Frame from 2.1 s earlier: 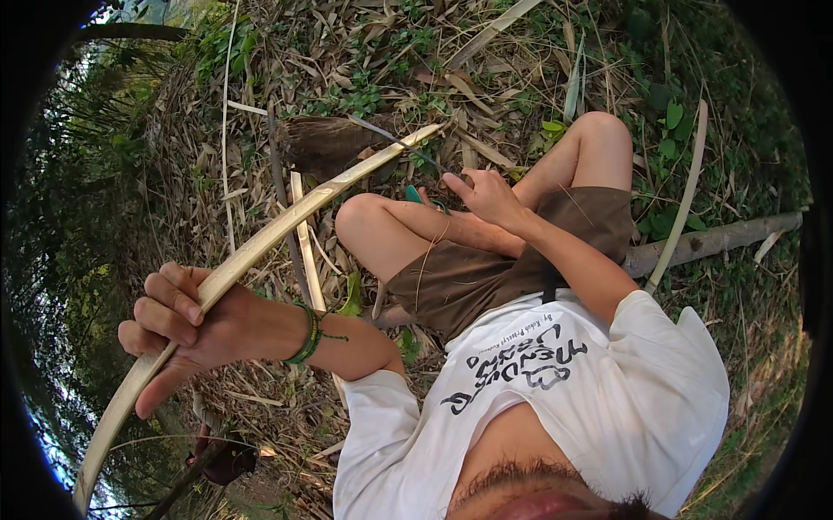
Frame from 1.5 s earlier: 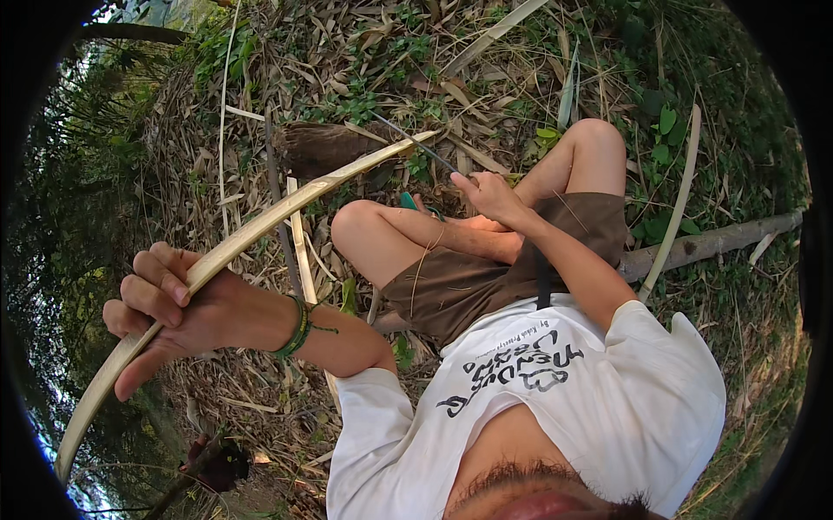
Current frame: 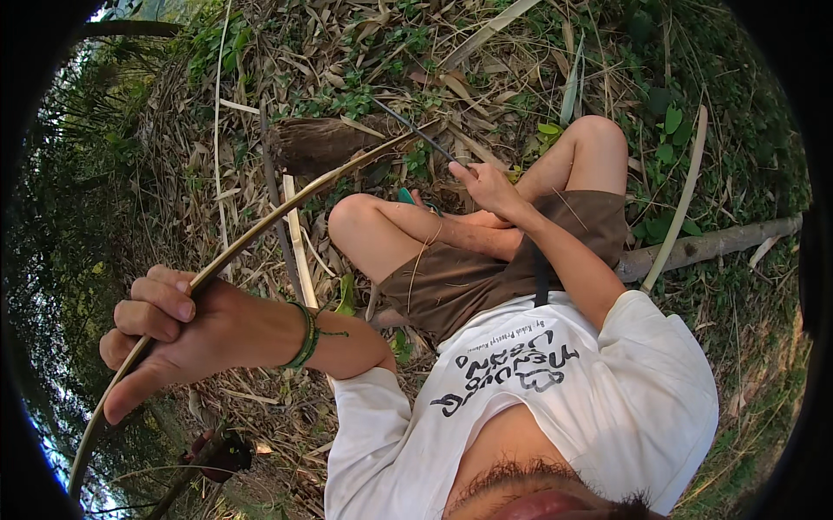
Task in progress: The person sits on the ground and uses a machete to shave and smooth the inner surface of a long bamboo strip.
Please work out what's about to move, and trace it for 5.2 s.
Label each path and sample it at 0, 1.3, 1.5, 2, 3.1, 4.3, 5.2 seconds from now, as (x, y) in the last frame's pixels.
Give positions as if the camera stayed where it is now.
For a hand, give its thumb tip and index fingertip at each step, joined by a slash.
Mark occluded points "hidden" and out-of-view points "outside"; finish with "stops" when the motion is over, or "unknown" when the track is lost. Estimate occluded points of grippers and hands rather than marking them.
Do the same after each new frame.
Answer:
machete with wooden handle: (427, 139) (299, 100) (295, 105) (289, 106) (389, 205) (356, 354) (394, 225)
long tapered bamboo strip: (241, 243) (122, 326) (141, 287) (150, 293) (303, 359) (394, 320) (390, 329)
left hand: (127, 430)/(143, 337) (113, 448)/(81, 374) (114, 509)/(102, 470) (139, 425)/(151, 388) (256, 514)/(261, 437) outside/(370, 476) outside/(367, 475)
right hand: (458, 163)/(476, 187) (306, 185)/(322, 173) (310, 189)/(325, 178) (303, 195)/(318, 182) (445, 271)/(456, 251) (450, 337)/(482, 310) (457, 262)/(488, 260)

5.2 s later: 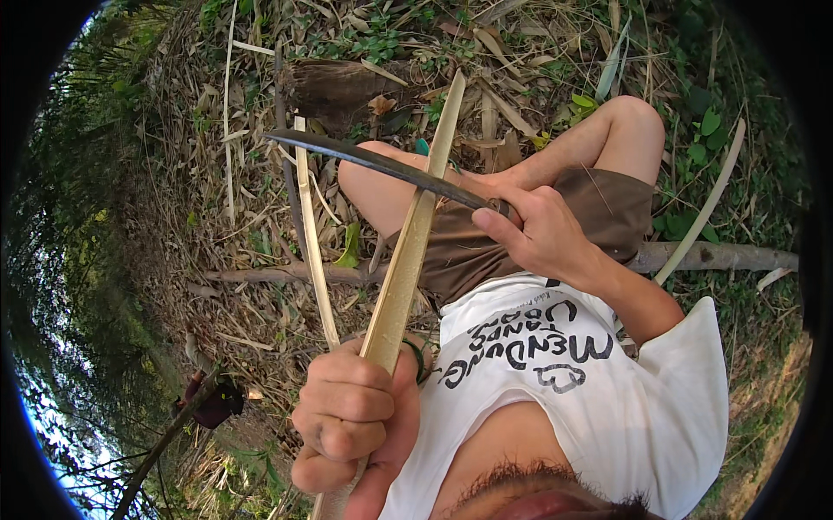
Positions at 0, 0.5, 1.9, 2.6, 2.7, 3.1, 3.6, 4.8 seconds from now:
machete with wooden handle: (410, 174) (412, 172) (438, 117) (456, 94) (446, 101) (472, 99) (421, 148) (405, 163)
long tapered bamboo strip: (397, 292) (378, 279) (322, 263) (310, 260) (321, 264) (341, 256) (351, 259) (328, 261)
left hand: outside/(359, 455) outside/(327, 442) (231, 464)/(245, 387) (230, 463)/(243, 389) (241, 471)/(253, 394) (274, 492)/(276, 405) (289, 490)/(285, 409) (259, 480)/(264, 397)
right hand: (475, 222)/(508, 224) (478, 188)/(500, 193) (481, 139)/(503, 155) (486, 124)/(514, 146) (482, 132)/(512, 155) (498, 136)/(519, 154) (481, 174)/(503, 183) (466, 193)/(490, 190)

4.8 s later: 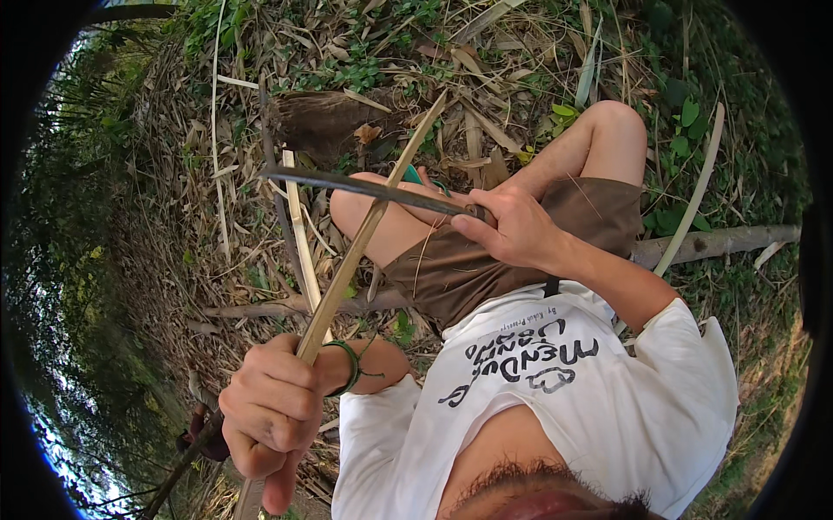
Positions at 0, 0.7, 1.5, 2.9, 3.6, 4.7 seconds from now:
machete with wooden handle: (397, 195) (438, 138) (484, 106) hidden (472, 67) (355, 143)
long tapered bamboo strip: (331, 299) (347, 299) (315, 281) hidden (185, 199) (308, 349)
left hand: (279, 515)/(278, 434) outside/(297, 443) (241, 499)/(247, 416) (362, 115)/(404, 88) (106, 375)/(122, 353) outside/(284, 442)
right hand: (459, 220)/(481, 214) (483, 165)/(505, 178) (487, 119)/(508, 141) unknown

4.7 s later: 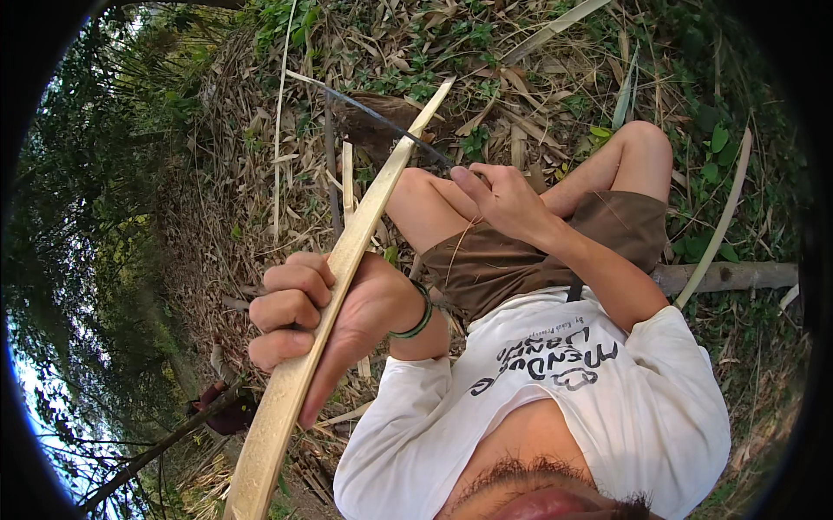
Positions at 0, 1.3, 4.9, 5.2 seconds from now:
machete with wooden handle: (406, 134) (391, 163) (506, 116) (498, 114)
long tapered bamboo strip: (345, 257) (328, 249) hidden (254, 68)
left hand: (308, 441)/(303, 337) (246, 439)/(264, 359) unknown
right hand: (450, 182)/(465, 189) (444, 198)/(468, 199) (513, 126)/(524, 154) (502, 123)/(510, 148)

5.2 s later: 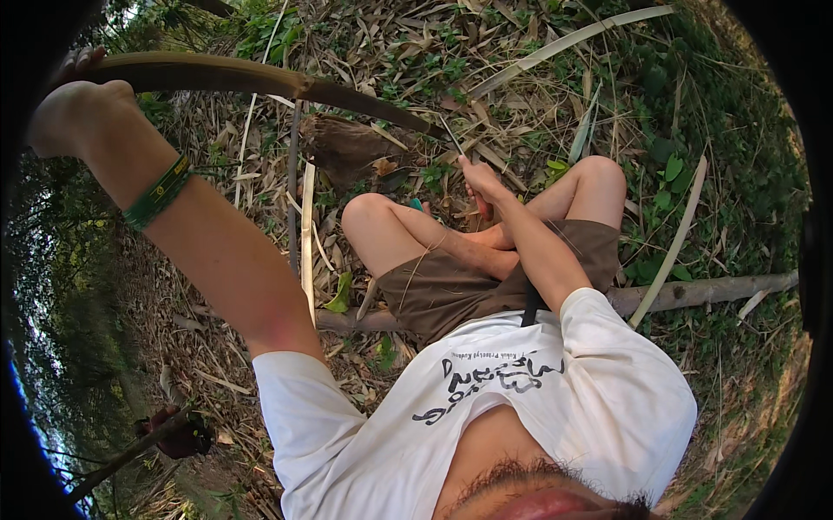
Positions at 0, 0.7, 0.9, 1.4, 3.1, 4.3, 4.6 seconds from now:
machete with wooden handle: (458, 147) (371, 134) (433, 134) (433, 143) (458, 139) (468, 146) (472, 148)
long tapered bamboo strip: (241, 75) (223, 144) (241, 159) (251, 167) (222, 154) (248, 340) (292, 280)
right hand: (461, 155)/(467, 180) (408, 184)/(422, 203) (446, 163)/(452, 188) (448, 171)/(456, 198) (466, 149)/(484, 176) (474, 146)/(492, 172) (472, 164)/(483, 168)

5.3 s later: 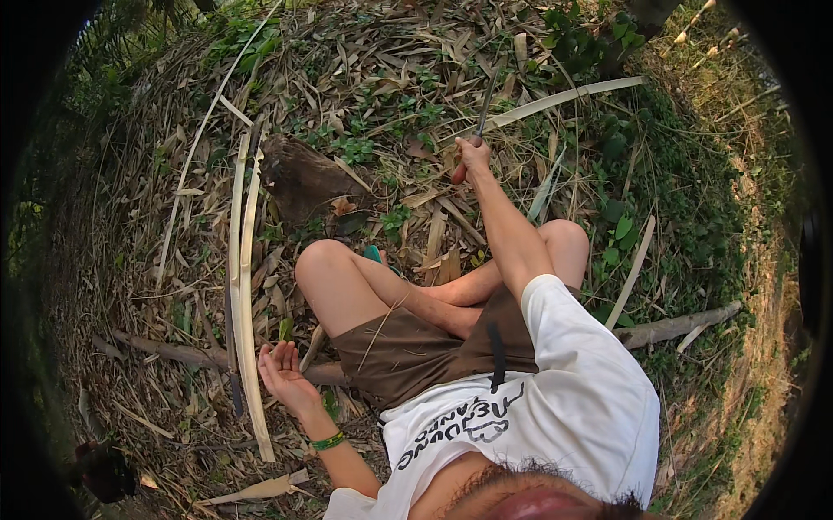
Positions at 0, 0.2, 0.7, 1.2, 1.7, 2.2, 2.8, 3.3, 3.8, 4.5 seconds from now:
machete with wooden handle: (482, 123) (484, 120) (433, 124) (401, 143) (363, 128) (386, 159) (472, 144) (380, 142) (417, 143) (314, 156)
wide pale bamboo strip: (547, 101) (552, 92) (583, 108) (621, 152) (550, 143) (524, 148) (206, 126) (222, 157) (243, 152) (224, 159)
left hand: (263, 358)/(267, 345) (273, 374)/(273, 361) (314, 308)/(313, 294) (369, 225)/(370, 214) (366, 186)/(348, 148) (358, 111)/(362, 112) unknown
right hand: (457, 139)/(465, 143) (461, 129)/(467, 134) (419, 142)/(423, 141) (379, 151)/(382, 157) (334, 192)/(326, 182) (372, 290)/(345, 265) (479, 207)/(475, 232) (419, 200)/(428, 217) (428, 179)/(443, 196) (404, 199)/(414, 209)

